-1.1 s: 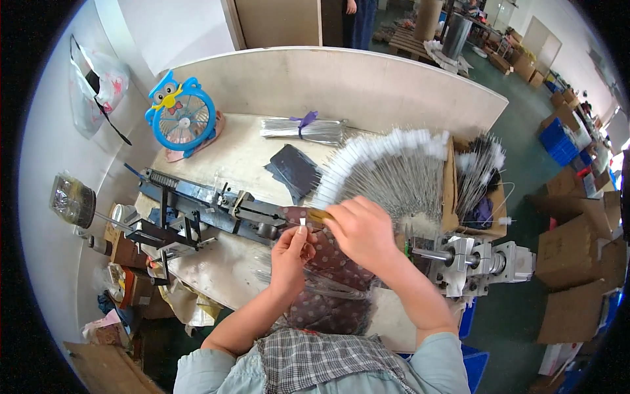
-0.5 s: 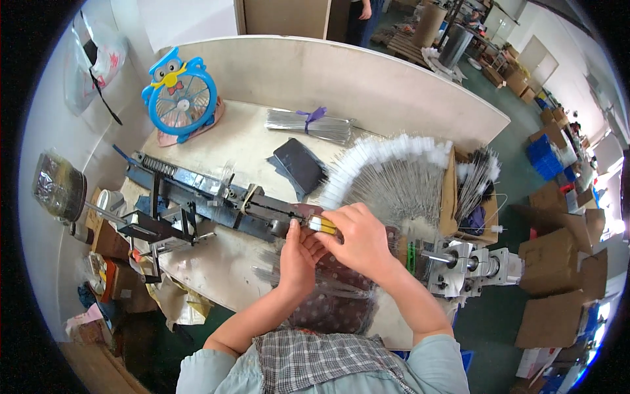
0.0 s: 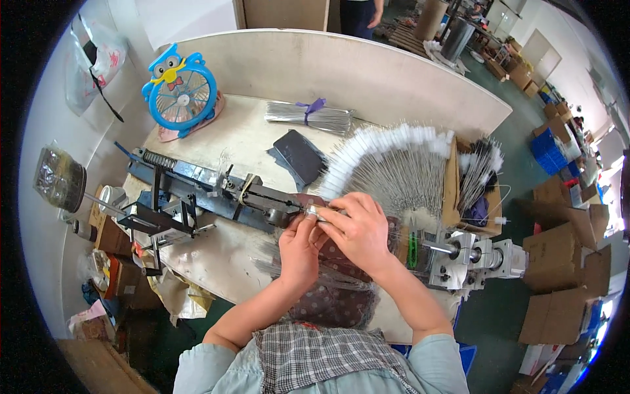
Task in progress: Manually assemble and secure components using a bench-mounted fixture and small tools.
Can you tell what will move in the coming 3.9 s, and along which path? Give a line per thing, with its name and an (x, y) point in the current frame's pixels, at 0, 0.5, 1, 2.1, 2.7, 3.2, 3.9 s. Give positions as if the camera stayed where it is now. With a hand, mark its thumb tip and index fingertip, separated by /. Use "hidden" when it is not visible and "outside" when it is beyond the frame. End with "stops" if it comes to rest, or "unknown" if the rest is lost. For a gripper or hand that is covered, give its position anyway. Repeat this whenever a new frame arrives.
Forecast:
small yellow bristle clamp: (322, 212) (316, 211) (321, 211) (323, 221) (315, 224) stops
white-bristle wire brush: (312, 211) (315, 216) (318, 217) (325, 216) (331, 217) (331, 217) (351, 253)
thin metal wire: hidden hidden hidden hidden hidden (334, 264) (367, 266)
left hand: (312, 218)/(318, 215) (315, 220)/(318, 214) (313, 219)/(319, 215) (283, 215)/(317, 215) (155, 255)/(166, 254) (187, 255)/(196, 253) (283, 245)/(311, 266)
right hand: (329, 225)/(327, 212) (332, 229)/(328, 213) (334, 229)/(333, 213) (350, 231)/(350, 223) (356, 280)/(357, 274) (374, 274)/(375, 272) (419, 270)/(415, 264)

